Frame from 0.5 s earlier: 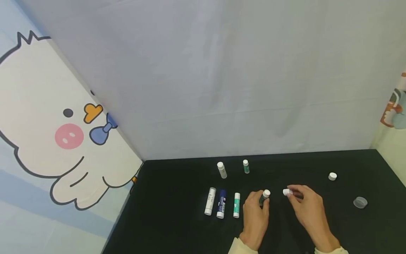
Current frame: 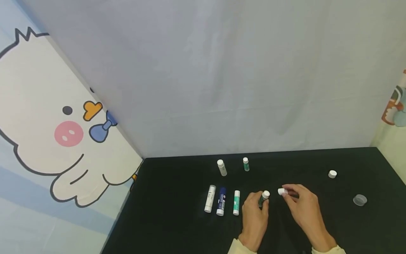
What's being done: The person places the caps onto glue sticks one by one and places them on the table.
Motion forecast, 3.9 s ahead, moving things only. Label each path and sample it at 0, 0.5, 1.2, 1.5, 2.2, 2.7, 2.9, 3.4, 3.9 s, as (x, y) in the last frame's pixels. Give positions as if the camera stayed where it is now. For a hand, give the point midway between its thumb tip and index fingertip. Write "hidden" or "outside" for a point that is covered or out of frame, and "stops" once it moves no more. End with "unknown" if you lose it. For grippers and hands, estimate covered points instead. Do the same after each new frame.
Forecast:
green and white glue stick: (263, 199) (261, 201) (261, 203) (261, 205) (259, 207) (260, 208) (259, 209) (257, 211) (254, 213)
small white cap: (282, 191) (276, 194) (269, 197) (267, 198) (266, 201) (265, 203) (264, 204) (261, 206) (257, 209)
left hand: (260, 193) (258, 196) (258, 197) (258, 199) (257, 201) (257, 202) (257, 203) (254, 209) (250, 211)
right hand: (276, 187) (270, 189) (264, 192) (262, 193) (260, 194) (258, 196) (257, 196) (253, 199) (249, 204)

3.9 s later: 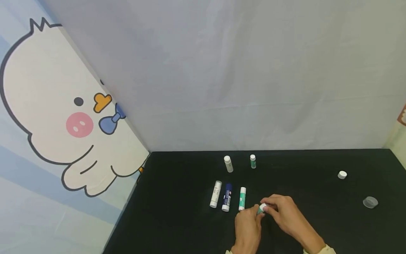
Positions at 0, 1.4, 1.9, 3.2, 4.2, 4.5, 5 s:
green and white glue stick: (260, 211) (237, 213) (226, 216) (209, 224) stops
small white cap: (263, 207) (241, 207) (230, 210) (212, 217) hidden hidden hidden
left hand: (255, 209) (235, 207) (226, 212) (208, 219) (207, 217) stops
right hand: (255, 201) (234, 201) (223, 204) (208, 212) stops

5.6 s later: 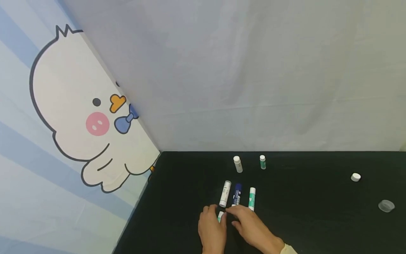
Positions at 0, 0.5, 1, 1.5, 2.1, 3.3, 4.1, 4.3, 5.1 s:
left hand: (218, 205) (230, 195) (237, 183) (239, 177) (235, 168) (233, 160) (233, 160) (234, 160) (238, 162)
right hand: (226, 211) (253, 202) (280, 199) (311, 195) (345, 197) (376, 199) (371, 198) stops

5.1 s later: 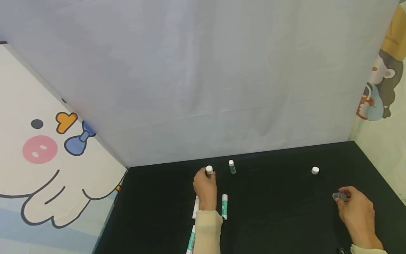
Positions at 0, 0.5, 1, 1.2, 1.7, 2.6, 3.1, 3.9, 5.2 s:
large white glue stick: (209, 173) (210, 175) (217, 178) (220, 180) (230, 186) (242, 202) (240, 205) (237, 210) (234, 218)
clear plastic cap: (339, 197) (328, 193) (318, 192) (314, 192) (307, 192) (279, 193) (269, 194) (255, 197) (241, 209)
left hand: (209, 169) (210, 170) (217, 173) (219, 175) (230, 180) (241, 195) (239, 199) (236, 203) (233, 211)
right hand: (329, 191) (321, 187) (311, 186) (307, 186) (299, 186) (273, 188) (263, 190) (251, 194) (236, 203)

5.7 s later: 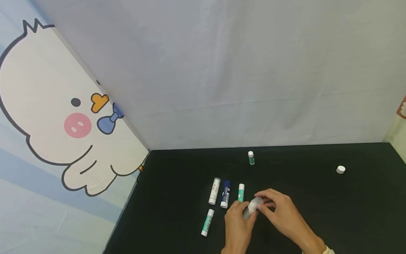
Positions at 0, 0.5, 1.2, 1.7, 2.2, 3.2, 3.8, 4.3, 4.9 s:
large white glue stick: (249, 210) (247, 212) (244, 216) (242, 218) (238, 220) (227, 222) (223, 223) (223, 223) (222, 227)
clear plastic cap: (257, 202) (255, 204) (250, 209) (248, 212) (242, 214) (230, 215) (224, 214) stops
left hand: (248, 204) (247, 205) (245, 208) (243, 211) (238, 212) (224, 217) (220, 218) (220, 216) (232, 200)
right hand: (250, 196) (247, 197) (243, 202) (240, 205) (235, 207) (224, 210) (220, 210) (220, 210) (240, 200)

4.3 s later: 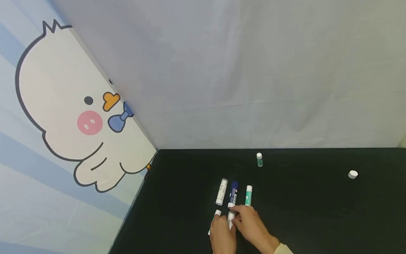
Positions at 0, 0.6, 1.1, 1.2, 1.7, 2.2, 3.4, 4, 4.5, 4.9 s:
large white glue stick: (230, 223) (229, 227) (229, 231) stops
left hand: (227, 216) (239, 201) (252, 191) (254, 191) (258, 189) (259, 186) (263, 177) (260, 171) (259, 166) (257, 163)
right hand: (228, 210) (248, 200) (281, 194) (284, 194) (299, 193) (313, 192) (330, 188) (335, 185) (341, 183) (345, 180)

